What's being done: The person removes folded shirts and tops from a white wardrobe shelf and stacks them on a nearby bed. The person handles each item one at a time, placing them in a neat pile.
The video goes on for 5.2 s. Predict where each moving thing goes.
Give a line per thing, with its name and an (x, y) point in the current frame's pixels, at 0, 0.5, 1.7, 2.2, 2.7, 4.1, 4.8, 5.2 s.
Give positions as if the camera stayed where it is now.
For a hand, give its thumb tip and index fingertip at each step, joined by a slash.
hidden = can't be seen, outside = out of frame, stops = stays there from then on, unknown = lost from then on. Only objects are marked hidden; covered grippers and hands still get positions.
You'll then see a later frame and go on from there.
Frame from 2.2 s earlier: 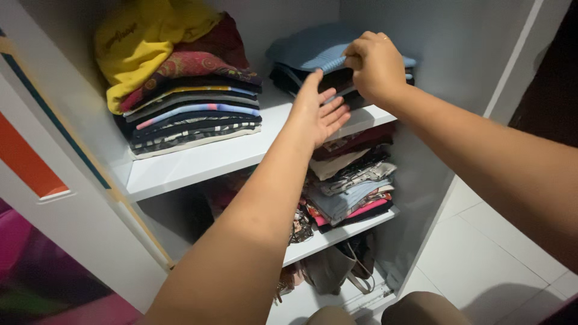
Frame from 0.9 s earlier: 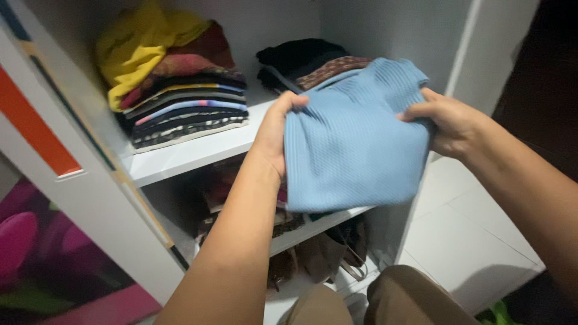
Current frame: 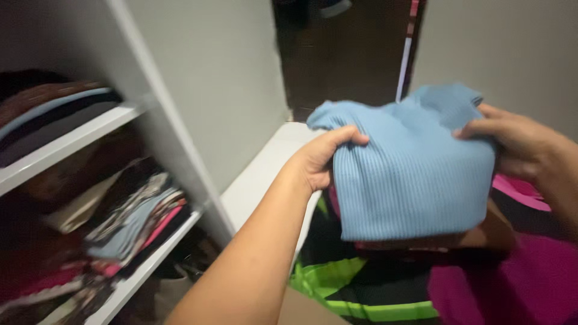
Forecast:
light blue ribbed top: (411, 167) (434, 172) (436, 161) (432, 166) stops
black top with maroon patterned band: (41, 88) (41, 88) (41, 88) (41, 88) (41, 88) (84, 90) (84, 94) (109, 117)
left hand: (362, 137)/(369, 141) (383, 172)/(364, 160) (371, 129)/(349, 127) (397, 176)/(382, 148) (325, 142)/(300, 120) outside outside/(15, 139) (32, 167)/(44, 166)
right hand: (454, 134)/(460, 112) (470, 180)/(496, 147) (467, 117)/(480, 106) (399, 159)/(405, 129) (332, 147)/(337, 113) (31, 133)/(14, 126) outside (28, 131)/(52, 124)

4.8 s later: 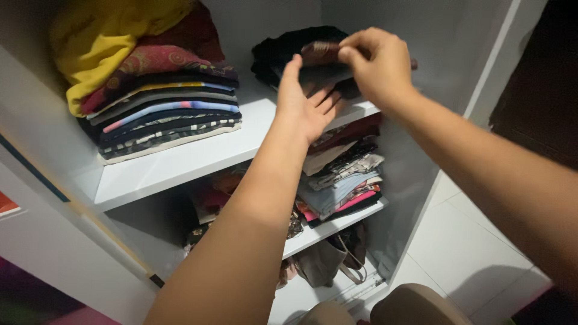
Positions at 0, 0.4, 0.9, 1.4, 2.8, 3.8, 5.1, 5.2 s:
black top with maroon patterned band: (312, 47) (321, 74) (339, 104) (368, 155) outside outside outside outside
left hand: (296, 58)/(318, 75) (327, 105)/(330, 106) (320, 138)/(322, 147) (333, 139)/(342, 144) outside outside outside outside
right hand: (341, 51)/(344, 45) (374, 76)/(379, 75) (388, 103)/(387, 113) (425, 132)/(413, 137) outside outside outside outside

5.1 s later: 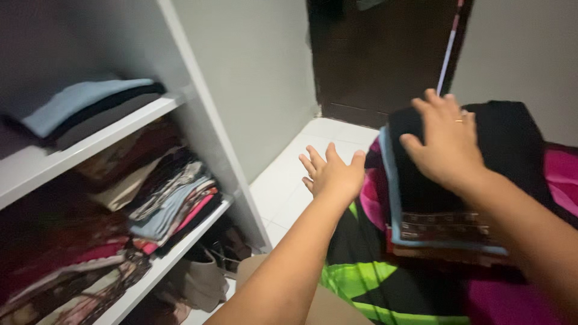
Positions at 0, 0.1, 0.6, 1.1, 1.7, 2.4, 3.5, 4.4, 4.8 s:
light blue polo shirt: (77, 97) (77, 97) (77, 97) (77, 97) (73, 92) (50, 95) (84, 137) (137, 200) (216, 195)
left hand: (361, 153)/(327, 144) (344, 146)/(311, 139) (192, 126)/(175, 128) (70, 114)/(73, 120) (3, 130)/(27, 139) outside/(53, 149) (37, 172)/(61, 165) outside/(7, 206) (120, 226)/(107, 159)
right hand: (405, 141)/(419, 101) (369, 141)/(379, 101) (224, 151)/(222, 112) (113, 139)/(102, 101) (72, 123)/(62, 112) (18, 98)/(24, 93) (21, 123)/(51, 107) (125, 184)/(140, 127) (237, 183)/(235, 116)

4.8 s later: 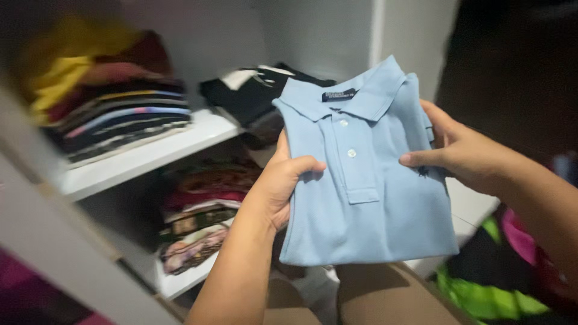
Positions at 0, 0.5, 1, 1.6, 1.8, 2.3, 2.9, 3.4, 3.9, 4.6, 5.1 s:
light blue polo shirt: (361, 172) (555, 201) outside outside outside outside stops
black polo shirt with white collar: (253, 90) (253, 90) (253, 90) (253, 90) (253, 90) (253, 90) (253, 90) (253, 90) (253, 90) (253, 90) (271, 81)
left hand: (319, 167)/(305, 116) (511, 183)/(491, 127) outside outside/(569, 136) outside/(565, 134) outside outside outside (405, 118)/(379, 79) (254, 105)/(238, 82) (254, 120)/(248, 115)
right hand: (402, 164)/(405, 106) outside outside outside outside outside outside outside (414, 132)/(412, 113) (268, 107)/(261, 87) (276, 97)/(259, 78)

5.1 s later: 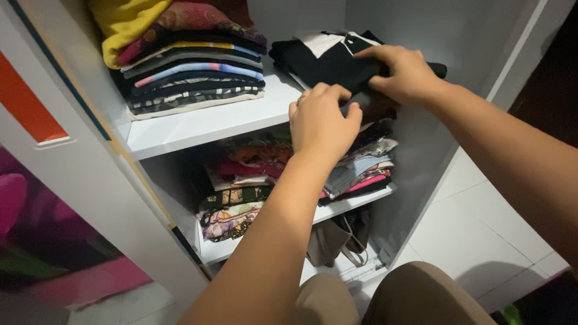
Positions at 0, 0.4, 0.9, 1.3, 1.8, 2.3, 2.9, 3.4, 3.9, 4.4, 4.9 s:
black polo shirt with white collar: (343, 61) (336, 47) (355, 45) (361, 83) (373, 87) (477, 143) outside outside outside outside outside
left hand: (356, 107)/(348, 100) (354, 115)/(374, 102) (321, 57)/(332, 65) (327, 81)/(313, 76) (319, 56)/(299, 48) (443, 71)/(462, 79) outside outside outside outside outside
right hand: (374, 83)/(359, 58) (380, 43)/(380, 22) (394, 51)/(399, 36) (402, 71)/(416, 47) (417, 72)/(423, 44) (546, 136)/(551, 55) outside outside outside outside outside

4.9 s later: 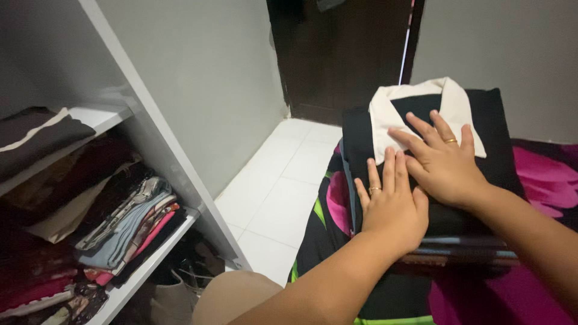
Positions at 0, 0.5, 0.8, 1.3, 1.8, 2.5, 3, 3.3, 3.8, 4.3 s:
gray V-neck top with white trim: (38, 135) (38, 135) (38, 135) (38, 135) (55, 136) (40, 144) (59, 172) (108, 184) (164, 201) (293, 172)
left hand: (421, 192)/(395, 154) (314, 185)/(281, 170) (210, 191)/(189, 183) outside outside outside outside outside outside (176, 209)/(176, 180)
right hand: (404, 162)/(392, 133) (369, 156)/(361, 126) (239, 195)/(230, 177) (9, 236)/(4, 208) outside outside outside (10, 206)/(29, 220) (90, 236)/(134, 201) (284, 154)/(306, 145)

